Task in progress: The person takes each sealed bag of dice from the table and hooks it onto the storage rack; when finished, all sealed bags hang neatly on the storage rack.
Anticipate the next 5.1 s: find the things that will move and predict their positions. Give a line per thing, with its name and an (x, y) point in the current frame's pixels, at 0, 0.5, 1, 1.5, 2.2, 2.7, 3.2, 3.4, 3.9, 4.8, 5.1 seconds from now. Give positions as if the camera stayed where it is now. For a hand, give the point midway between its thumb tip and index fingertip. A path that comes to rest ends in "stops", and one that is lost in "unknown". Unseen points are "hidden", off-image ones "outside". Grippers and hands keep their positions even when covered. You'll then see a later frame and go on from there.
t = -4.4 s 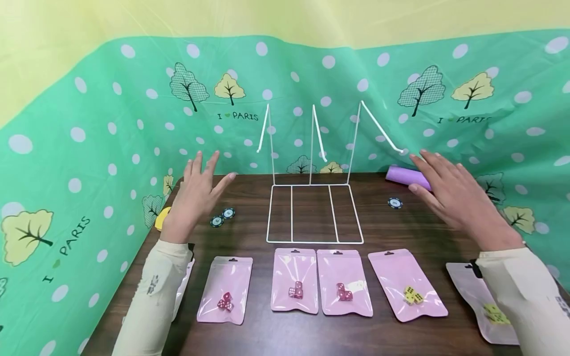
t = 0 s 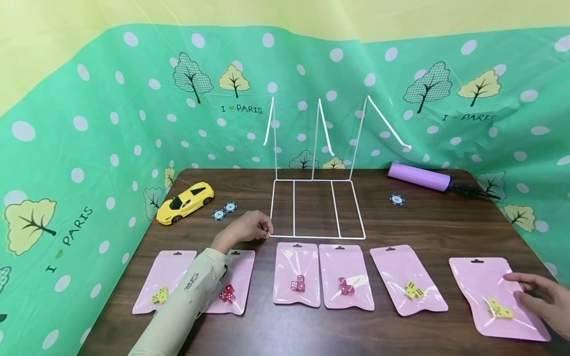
pink bag of yellow dice: (496, 298) (503, 275) (501, 254) (496, 229) (489, 196) (477, 190) (440, 190) (425, 190) (409, 187) (391, 168) (385, 156)
right hand: (523, 285) (538, 264) (538, 244) (537, 219) (529, 186) (520, 178) (481, 176) (464, 176) (444, 172) (423, 155) (416, 143)

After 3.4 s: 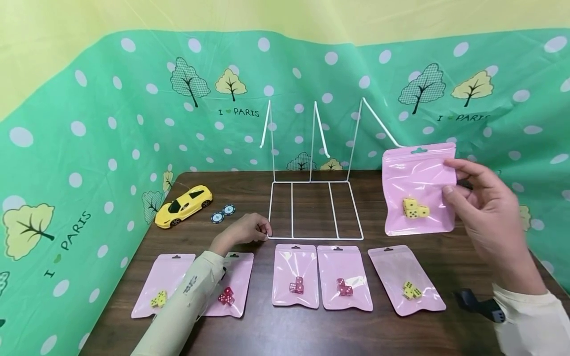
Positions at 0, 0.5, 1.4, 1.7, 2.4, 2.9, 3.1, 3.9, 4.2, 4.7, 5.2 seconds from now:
pink bag of yellow dice: (419, 190) (403, 187) (386, 169) (380, 157) (366, 138) (366, 133) stops
right hand: (458, 176) (438, 172) (417, 156) (411, 144) (395, 128) (400, 134) (405, 135) (481, 176) (473, 215) (473, 253) (458, 263)

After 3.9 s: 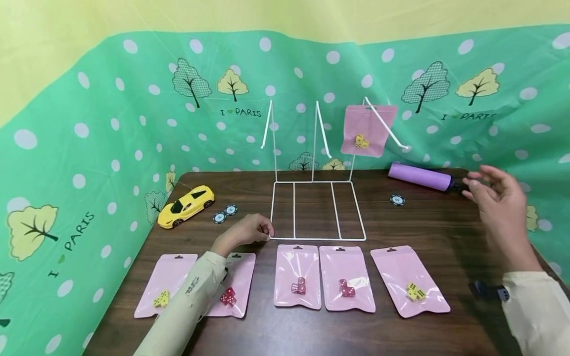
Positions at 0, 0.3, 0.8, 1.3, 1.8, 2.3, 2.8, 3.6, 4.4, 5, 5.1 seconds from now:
pink bag of yellow dice: (410, 281) (410, 281) (410, 281) (410, 281) (410, 281) (410, 281) (405, 288) (415, 275) (452, 214) (468, 186) (463, 186)
right hand: (486, 176) (478, 216) (478, 255) (462, 265) (450, 267) (439, 270) (430, 275) (440, 262) (492, 212) (512, 184) (508, 184)

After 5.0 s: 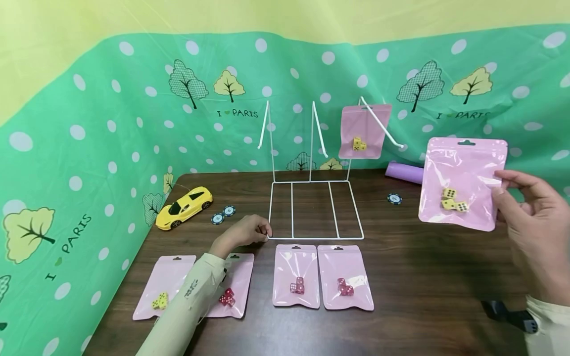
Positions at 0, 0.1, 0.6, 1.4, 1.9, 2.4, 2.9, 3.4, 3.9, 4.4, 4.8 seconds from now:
pink bag of yellow dice: (462, 183) (458, 184) (421, 186) (388, 167) (372, 143) stops
right hand: (505, 181) (502, 181) (465, 183) (423, 161) (404, 138) (402, 140) (408, 149) (434, 158) (448, 194) (425, 244) (399, 269)

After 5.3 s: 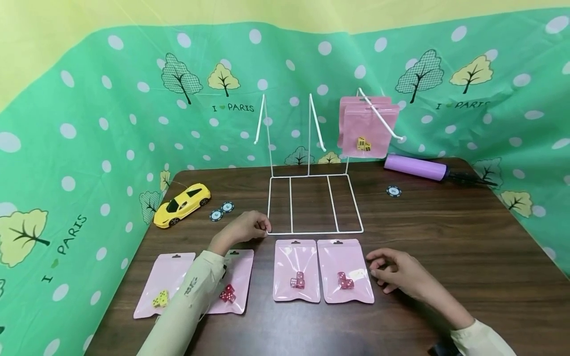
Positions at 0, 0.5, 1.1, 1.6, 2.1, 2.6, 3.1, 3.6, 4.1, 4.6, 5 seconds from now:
pink bag of red dice: (345, 272) (345, 272) (352, 265) (358, 238) (357, 215) (345, 204) (331, 193) (327, 176) (318, 147) (315, 139) (316, 144)
right hand: (378, 268) (373, 271) (379, 265) (386, 239) (387, 217) (379, 207) (364, 193) (357, 174) (346, 147) (345, 136) (354, 147)

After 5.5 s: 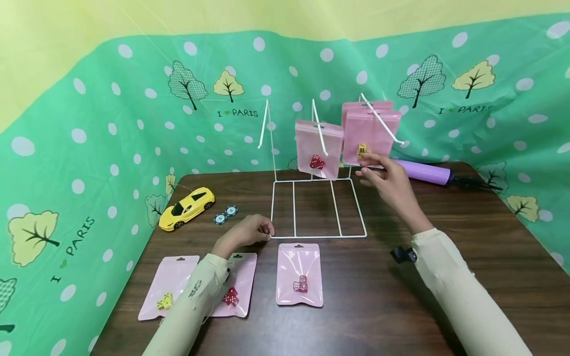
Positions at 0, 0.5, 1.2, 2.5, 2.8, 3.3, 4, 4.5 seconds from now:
pink bag of yellow dice: (167, 287) (167, 287) (167, 287) (167, 287) (168, 284) (171, 286) (181, 283) (185, 240)
left hand: (278, 239) (276, 239) (243, 240) (178, 271) (176, 277) (173, 285) (164, 282) (165, 237)
right hand: (372, 162) (377, 196) (376, 226) (374, 227) (374, 227) (374, 231) stops

